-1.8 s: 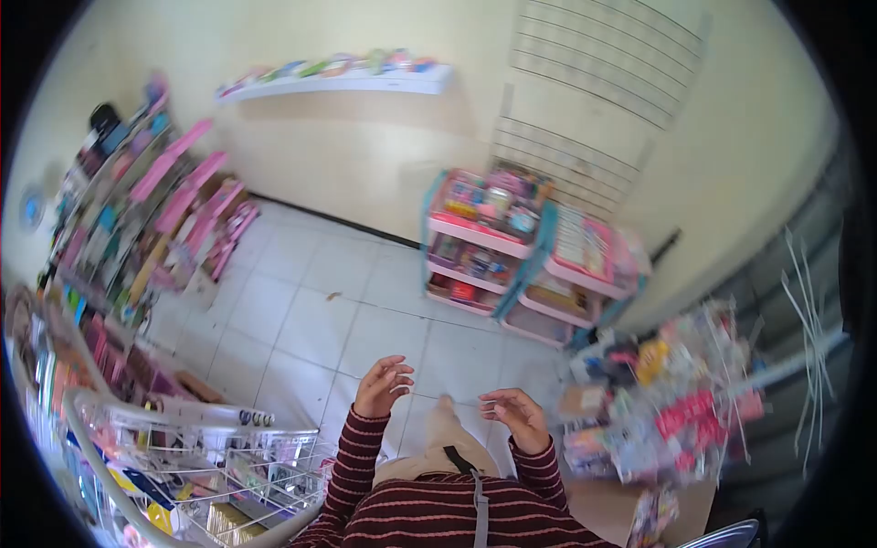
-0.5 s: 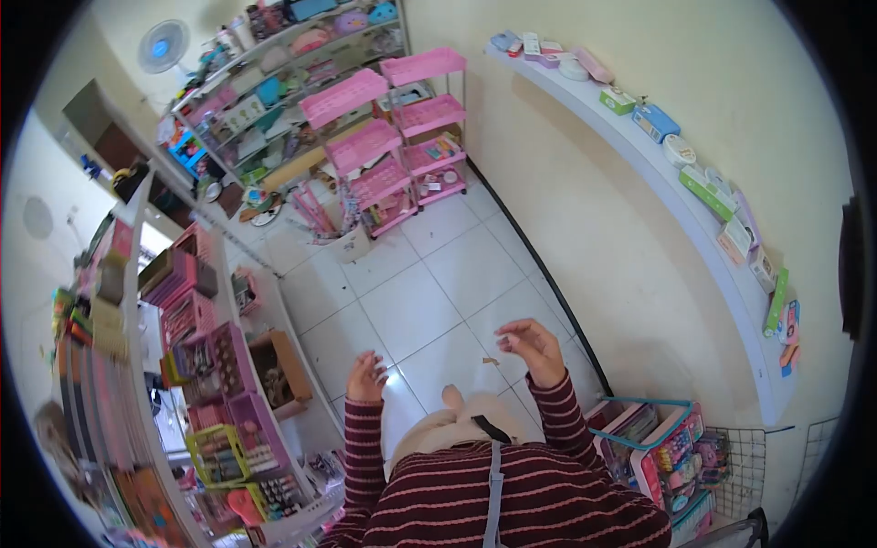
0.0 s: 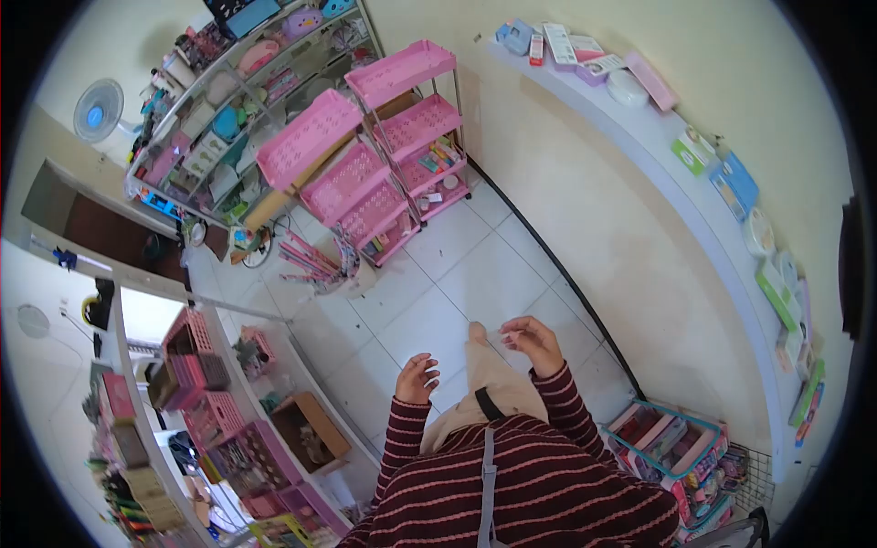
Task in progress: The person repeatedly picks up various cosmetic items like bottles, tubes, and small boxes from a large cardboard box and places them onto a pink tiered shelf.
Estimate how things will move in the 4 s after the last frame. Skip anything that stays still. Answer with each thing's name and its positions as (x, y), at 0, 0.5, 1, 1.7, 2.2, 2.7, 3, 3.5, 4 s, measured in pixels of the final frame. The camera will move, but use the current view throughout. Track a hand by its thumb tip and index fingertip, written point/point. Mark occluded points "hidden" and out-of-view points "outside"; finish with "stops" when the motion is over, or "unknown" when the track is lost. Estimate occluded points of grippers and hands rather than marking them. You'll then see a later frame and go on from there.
pink spray bottle: (433, 160) (433, 160) (435, 161) (437, 162) (437, 169) (456, 186) (489, 165) (458, 297) (496, 431)
teal tube with orange cap: (428, 164) (428, 164) (428, 164) (428, 164) (435, 163) (435, 158) (422, 166) (466, 207) (544, 387)
left hand: (421, 362)/(426, 356) (360, 223)/(363, 223) (393, 184)/(397, 184) (433, 168)/(437, 172) (432, 164)/(438, 172) (429, 159)/(431, 160) (417, 172)/(425, 180) (470, 215)/(467, 235) (533, 366)/(521, 390)
right hand: (515, 334)/(509, 328) (452, 142)/(451, 138) (437, 148)/(438, 146) (437, 170)/(443, 165) (434, 179)/(439, 181) (458, 199)/(462, 197) (492, 184)/(497, 182) (493, 314)/(481, 290) (508, 460)/(518, 439)

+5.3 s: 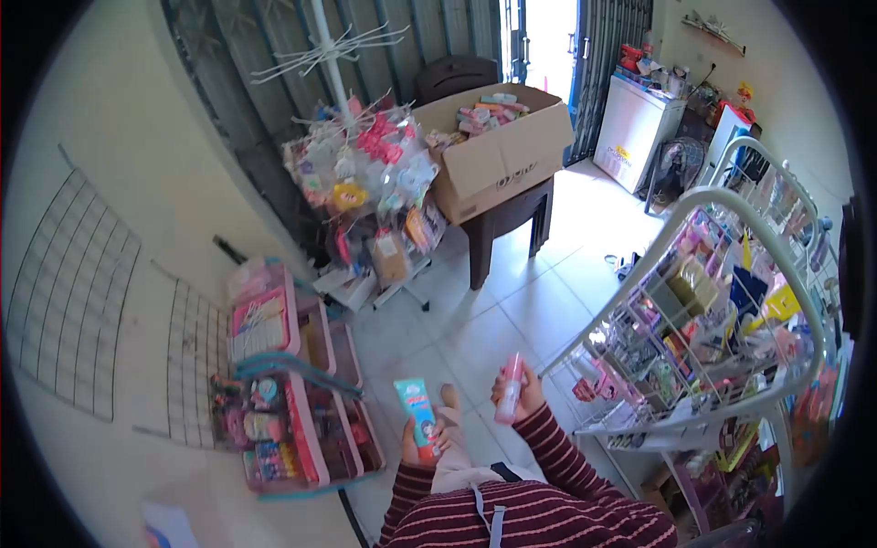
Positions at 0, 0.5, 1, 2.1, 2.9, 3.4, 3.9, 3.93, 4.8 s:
pink spray bottle: (510, 389) (492, 238) (504, 168) (528, 136) hidden hidden hidden hidden hidden
teal tube with orange cap: (419, 418) (434, 220) (481, 152) (512, 143) (488, 82) hidden hidden hidden hidden
left hand: (409, 417)/(439, 410) (428, 224)/(447, 228) (474, 161)/(491, 169) (522, 144)/(516, 151) (472, 95)/(461, 105) (617, 119)/(627, 66) (570, 317)/(666, 449) (573, 375)/(634, 523) unknown
right hand: (525, 359)/(505, 371) (508, 222)/(490, 223) (515, 158)/(499, 159) (531, 136)/(523, 134) (492, 63)/(501, 53) (421, 48)/(447, 27) (192, 306)/(198, 228) (212, 331)/(180, 291) unknown

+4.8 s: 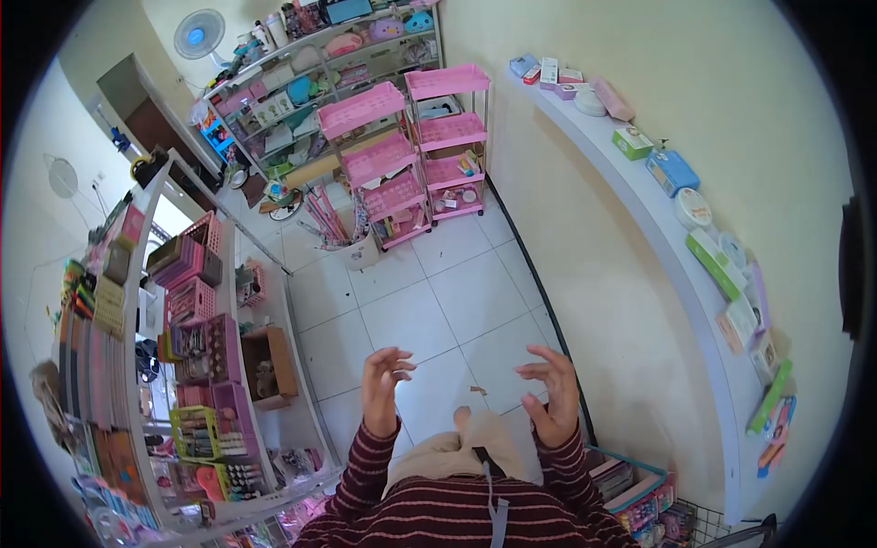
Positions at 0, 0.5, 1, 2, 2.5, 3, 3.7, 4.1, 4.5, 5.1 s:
yellow and green tube: (465, 167) (465, 167) (465, 167) (465, 167) (465, 167) (463, 161) (422, 163) (392, 201) (359, 375) outside
clear bottle with pink cap: hidden hidden hidden hidden (470, 158) (469, 161) (423, 184) (389, 228) (338, 395) outside
left hand: (384, 376)/(391, 352) (429, 218)/(431, 217) (406, 155)/(409, 157) (452, 174)/(453, 174) (466, 165)/(464, 167) (463, 170)/(464, 171) (404, 166)/(407, 170) (374, 198)/(382, 203) (352, 350)/(362, 359) (423, 525)/(435, 541)
right hand: (525, 395)/(543, 350) (494, 205)/(495, 193) (451, 129)/(452, 125) (459, 172)/(466, 168) (470, 168)/(476, 163) (468, 168)/(474, 167) (407, 179)/(417, 179) (373, 208)/(391, 214) (340, 367)/(354, 385) (388, 543)/(392, 547)

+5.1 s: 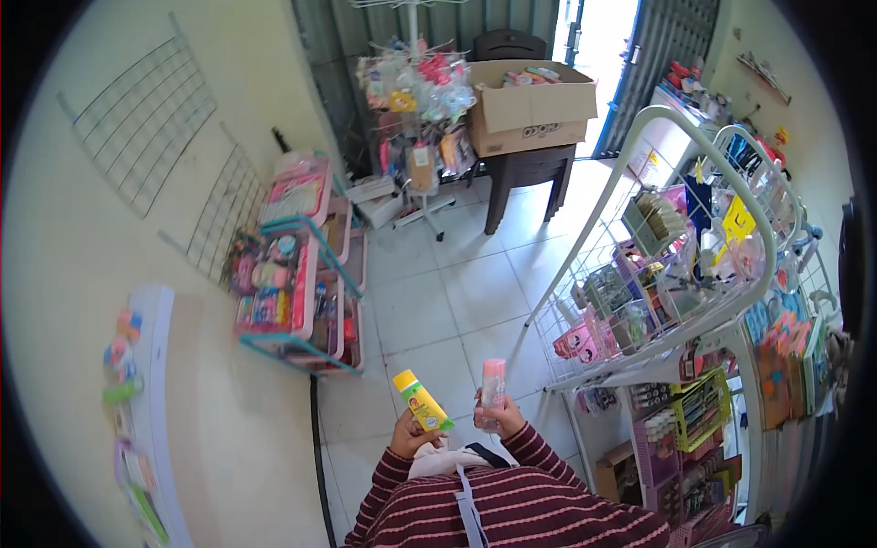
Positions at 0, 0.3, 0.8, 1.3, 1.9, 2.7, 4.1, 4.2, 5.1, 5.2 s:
yellow and green tube: (422, 403) (455, 279) (500, 175) (494, 99) (492, 64) (550, 113) hidden hidden hidden hidden
clear bottle with pink cap: (493, 393) (524, 300) (539, 158) (526, 119) (509, 67) (554, 106) hidden hidden hidden hidden
left hand: (438, 435)/(431, 407) (458, 309)/(458, 285) (507, 192)/(503, 181) (502, 110)/(498, 104) (498, 69)/(493, 70) (544, 112)/(539, 113) (501, 294)/(465, 308) (502, 321)/(466, 342) outside outside
right hand: (478, 412)/(478, 399) (504, 314)/(510, 303) (528, 165)/(530, 162) (516, 121)/(518, 122) (512, 70)/(512, 68) (550, 102)/(546, 105) (334, 197)/(333, 235) (308, 227)/(310, 275) outside outside

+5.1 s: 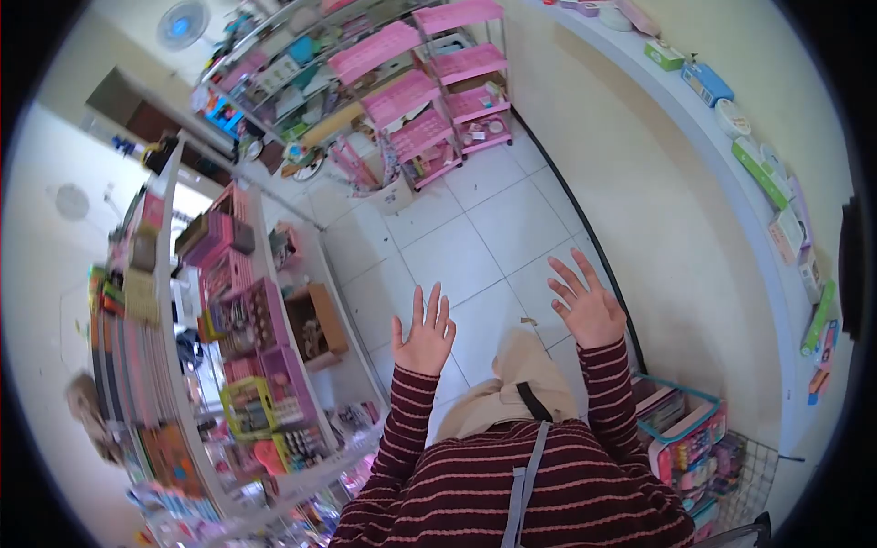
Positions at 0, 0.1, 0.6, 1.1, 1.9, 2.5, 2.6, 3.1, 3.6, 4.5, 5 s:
white tube with blue cap: hidden hidden hidden hidden (486, 93) (486, 96) (483, 94) (444, 127) (447, 129) (492, 423) outside
gold tube with white cap: hidden hidden hidden hidden hidden (498, 96) (497, 96) (468, 151) (449, 204) (435, 437) outside
left hand: (396, 317)/(420, 290) (398, 267)/(424, 243) (391, 89)/(411, 81) (400, 67)/(416, 65) (479, 100)/(476, 104) (489, 103)/(481, 108) (485, 101)/(483, 107) (435, 138)/(435, 148) (430, 138)/(450, 142) (482, 422)/(488, 428) outside
right hand: (611, 293)/(575, 255) (598, 258)/(567, 230) (543, 62)/(532, 59) (483, 52)/(484, 55) (490, 97)/(493, 95) (497, 102)/(501, 101) (494, 101)/(499, 102) (456, 146)/(455, 152) (430, 184)/(437, 192) (425, 443)/(451, 436) outside

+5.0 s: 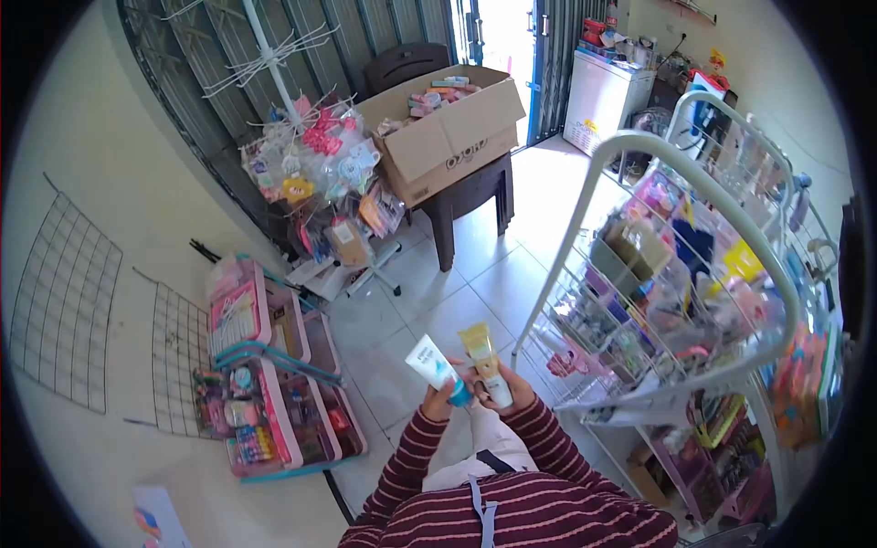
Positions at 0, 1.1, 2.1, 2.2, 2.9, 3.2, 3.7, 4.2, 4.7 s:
white tube with blue cap: (437, 369) (413, 106) (456, 110) (460, 105) hidden hidden hidden hidden hidden
gold tube with white cap: (485, 366) (452, 112) (468, 99) (468, 99) hidden hidden hidden hidden hidden
left hand: (451, 380)/(457, 361) (420, 110)/(427, 112) (463, 106)/(458, 118) (460, 101)/(453, 113) (379, 183)/(377, 181) (387, 326)/(365, 321) (450, 490)/(427, 501) outside outside
right hand: (504, 360)/(472, 361) (461, 108)/(447, 109) (478, 99)/(470, 92) (477, 98)/(469, 90) (410, 98)/(402, 105) (339, 203)/(334, 217) (245, 451)/(253, 474) outside outside

